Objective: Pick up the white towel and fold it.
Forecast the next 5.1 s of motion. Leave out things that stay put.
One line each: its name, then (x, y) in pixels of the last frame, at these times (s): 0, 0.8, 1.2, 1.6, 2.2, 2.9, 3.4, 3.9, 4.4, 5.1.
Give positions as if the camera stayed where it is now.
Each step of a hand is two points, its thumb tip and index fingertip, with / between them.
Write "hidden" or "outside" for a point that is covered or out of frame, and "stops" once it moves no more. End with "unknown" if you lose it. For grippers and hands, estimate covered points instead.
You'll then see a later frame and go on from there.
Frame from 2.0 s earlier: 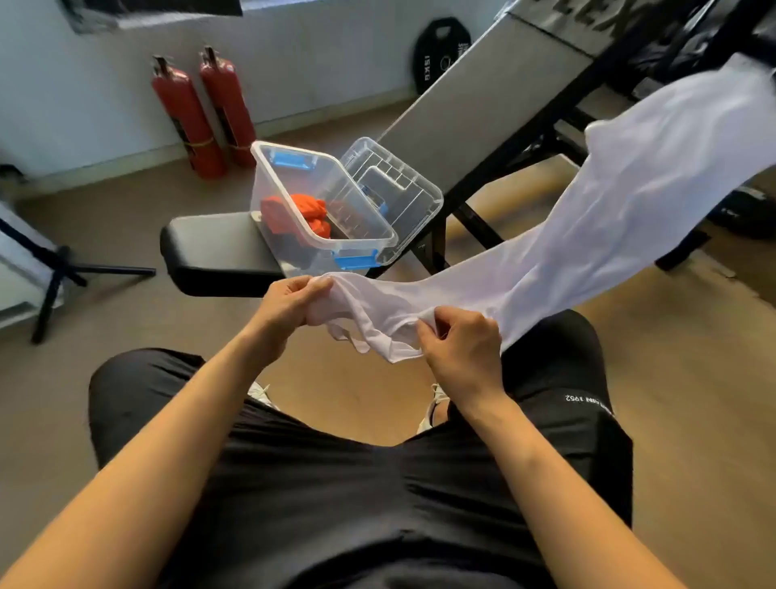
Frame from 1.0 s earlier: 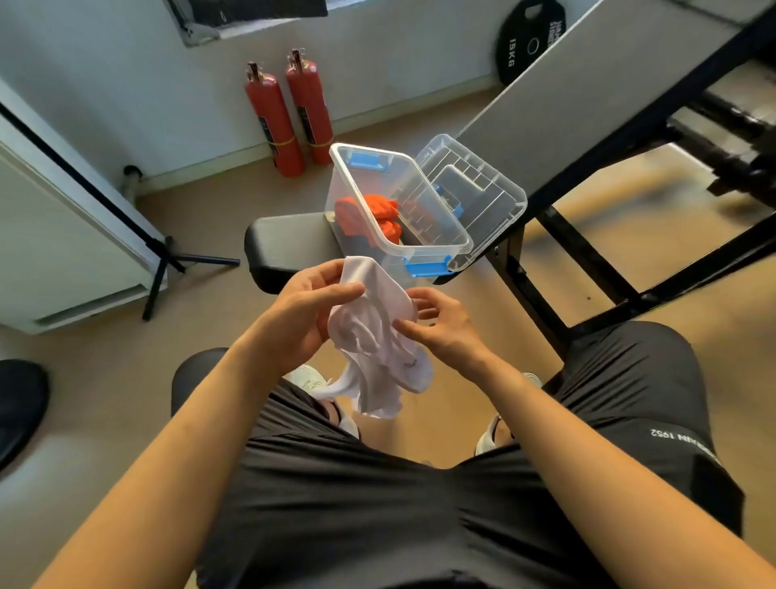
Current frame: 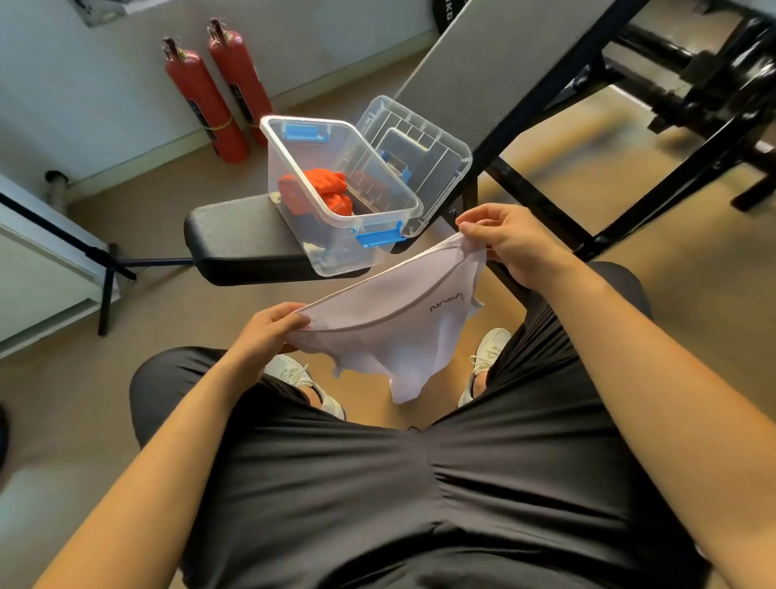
white sleeveless shirt (towel): (394, 322) (374, 289) (360, 301) (384, 318) (398, 351) (403, 325) (386, 305) (382, 281) (404, 290) (439, 277)
left hand: (305, 320)/(317, 317) (248, 258)/(248, 258) (257, 234)/(259, 242) (334, 247)/(336, 262) (373, 272)/(397, 277) (389, 303)/(388, 301) (333, 233)/(343, 239) (331, 193)/(337, 199) (398, 174)/(402, 175) (433, 288)/(417, 250)
right hand: (459, 228)/(457, 225) (468, 204)/(468, 206) (458, 200)/(461, 213) (433, 221)/(433, 237) (388, 302)/(398, 273) (420, 257)/(412, 253) (434, 236)/(426, 243) (436, 193)/(419, 174) (395, 205)/(400, 167) (464, 160)/(455, 150)

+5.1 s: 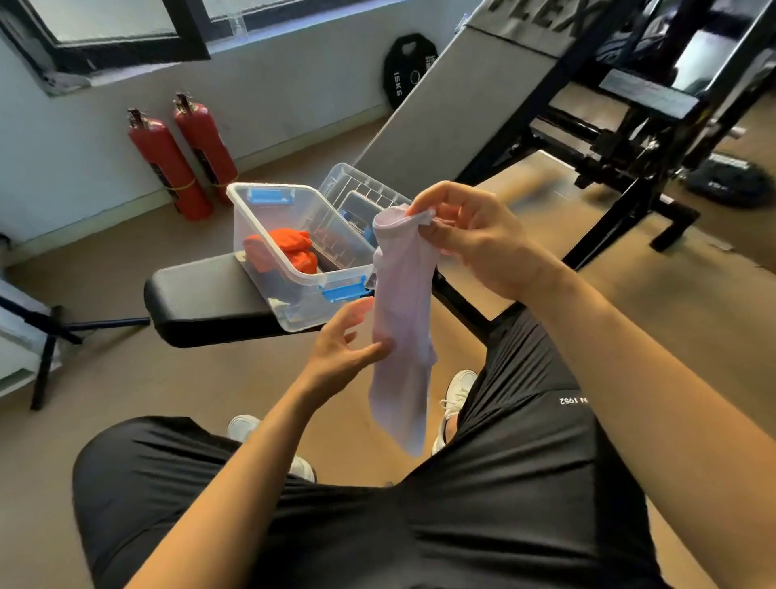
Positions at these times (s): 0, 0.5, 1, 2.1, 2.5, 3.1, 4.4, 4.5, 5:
white sleeveless shirt (towel): (403, 328) (432, 308) (370, 369) (397, 408) (390, 401) (373, 406) (395, 379) (389, 381) (406, 370)
left hand: (398, 338)/(382, 302) (399, 370)/(399, 365) (366, 349)/(364, 332) (374, 405)/(374, 374) (373, 383)/(369, 380) (355, 359)/(354, 357) (364, 375)/(381, 359) (354, 367)/(363, 352) (402, 400)/(399, 380)
right hand: (417, 226)/(408, 219) (485, 195)/(479, 185) (443, 284)/(447, 262) (405, 365)/(400, 354) (410, 364)/(411, 356) (395, 367)/(390, 350) (404, 352)/(400, 341) (405, 352)/(401, 345) (425, 301)/(421, 295)

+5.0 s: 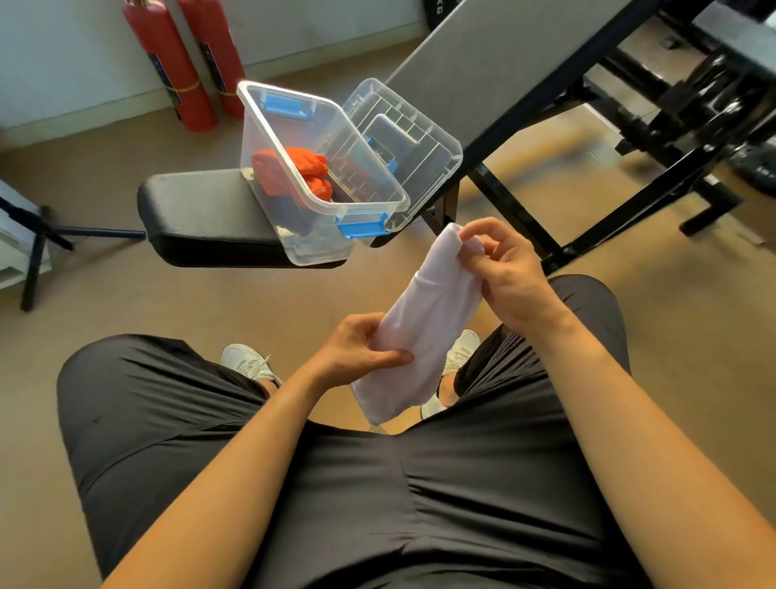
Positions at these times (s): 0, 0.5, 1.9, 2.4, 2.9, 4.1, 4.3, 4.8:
white sleeveless shirt (towel): (422, 322) (423, 309) (428, 300) (398, 330) (404, 348) (387, 329) (378, 327) (380, 328)
left hand: (413, 352)/(410, 331) (393, 321)/(400, 312) (414, 331)/(402, 283) (412, 323)/(400, 285) (418, 342)/(408, 271) (386, 336)/(389, 300) (375, 307)/(380, 296) (382, 331)/(378, 300)
right hand: (457, 249)/(453, 241) (479, 234)/(456, 210) (493, 241)/(491, 212) (397, 324)/(403, 260) (408, 322)/(405, 297) (392, 349)/(392, 304) (389, 345)/(382, 315) (392, 347)/(393, 269)

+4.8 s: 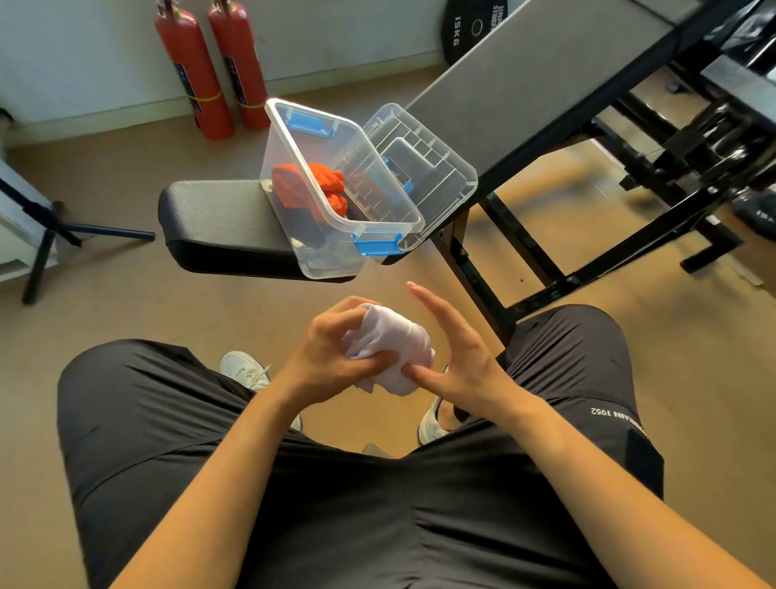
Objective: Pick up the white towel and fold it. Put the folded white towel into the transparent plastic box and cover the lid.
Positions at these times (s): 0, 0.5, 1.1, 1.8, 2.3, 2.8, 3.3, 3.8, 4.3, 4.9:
white sleeveless shirt (towel): (392, 347) (381, 347) (422, 287) (352, 178) (339, 245) (348, 256) (348, 265) (352, 267) (352, 266) (359, 248)
transparent plastic box with blue latches: (336, 192) (336, 192) (336, 192) (349, 186) (341, 180) (349, 183) (355, 188) (360, 195) (353, 193) (335, 183)
left hand: (394, 351)/(392, 320) (375, 322)/(359, 303) (362, 256)/(355, 239) (327, 210)/(305, 166) (290, 222)/(275, 187) (296, 218)/(284, 182) (306, 225)/(297, 189) (312, 233)/(302, 196) (307, 220)/(295, 183) (303, 201)/(286, 166)
right hand: (403, 367)/(409, 290) (387, 368)/(387, 307) (423, 299)/(431, 239) (369, 185)/(339, 129) (340, 238)/(300, 211) (339, 247)/(323, 229) (356, 260)/(339, 238) (348, 245)/(327, 229) (341, 242)/(330, 227) (438, 187)/(450, 154)

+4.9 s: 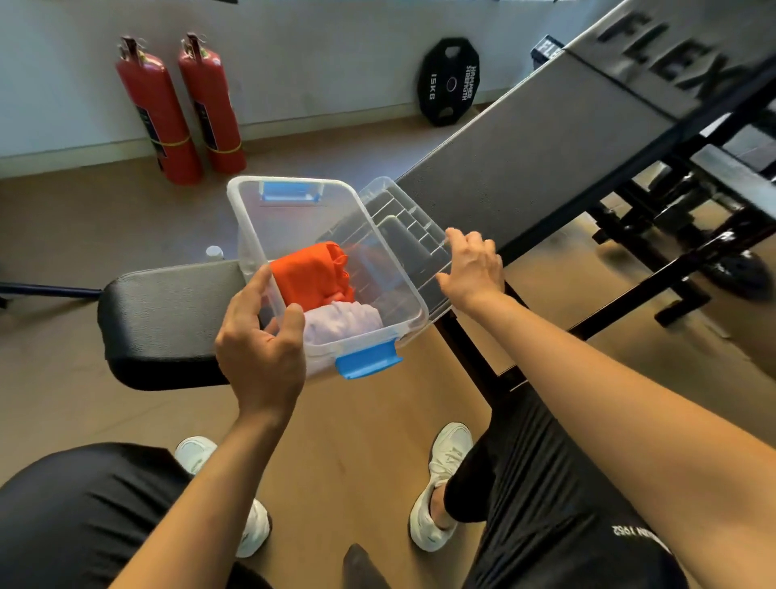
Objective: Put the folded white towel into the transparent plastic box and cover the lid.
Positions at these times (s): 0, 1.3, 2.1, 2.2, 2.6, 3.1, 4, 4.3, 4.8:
transparent plastic box with blue latches: (325, 273) (344, 287) (316, 299) (316, 299) (338, 294) (347, 294) (371, 287) (366, 298) (357, 297)
transparent lid with blue handle: (398, 245) (409, 246) (338, 273) (343, 272) (352, 273) (350, 276) (365, 275) (362, 283) (350, 287)
left hand: (289, 309)/(268, 268) (323, 304)/(311, 266) (333, 296)/(300, 265) (332, 294)/(303, 264) (329, 296)/(300, 272) (397, 394)/(378, 338) (395, 345)/(374, 349) (346, 225)/(329, 212) (325, 205)/(291, 182)
right hand: (440, 273)/(452, 237) (431, 268)/(434, 252) (350, 322)/(340, 285) (379, 306)/(370, 279) (422, 308)/(419, 294) (427, 311)/(423, 292) (411, 349)/(410, 315) (414, 321)/(420, 293) (415, 335)/(424, 294)

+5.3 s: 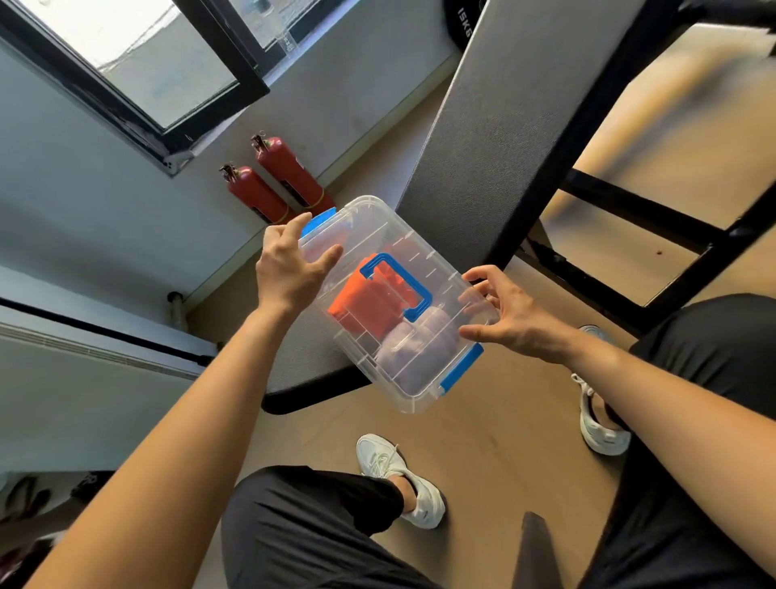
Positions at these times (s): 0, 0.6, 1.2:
transparent lid with blue handle: (393, 296) (394, 299) (381, 283)
left hand: (340, 245)/(306, 214) (341, 247)/(316, 229) (375, 318)/(340, 287)
right hand: (456, 329)/(463, 280) (458, 331)/(463, 281) (455, 299)/(462, 266)

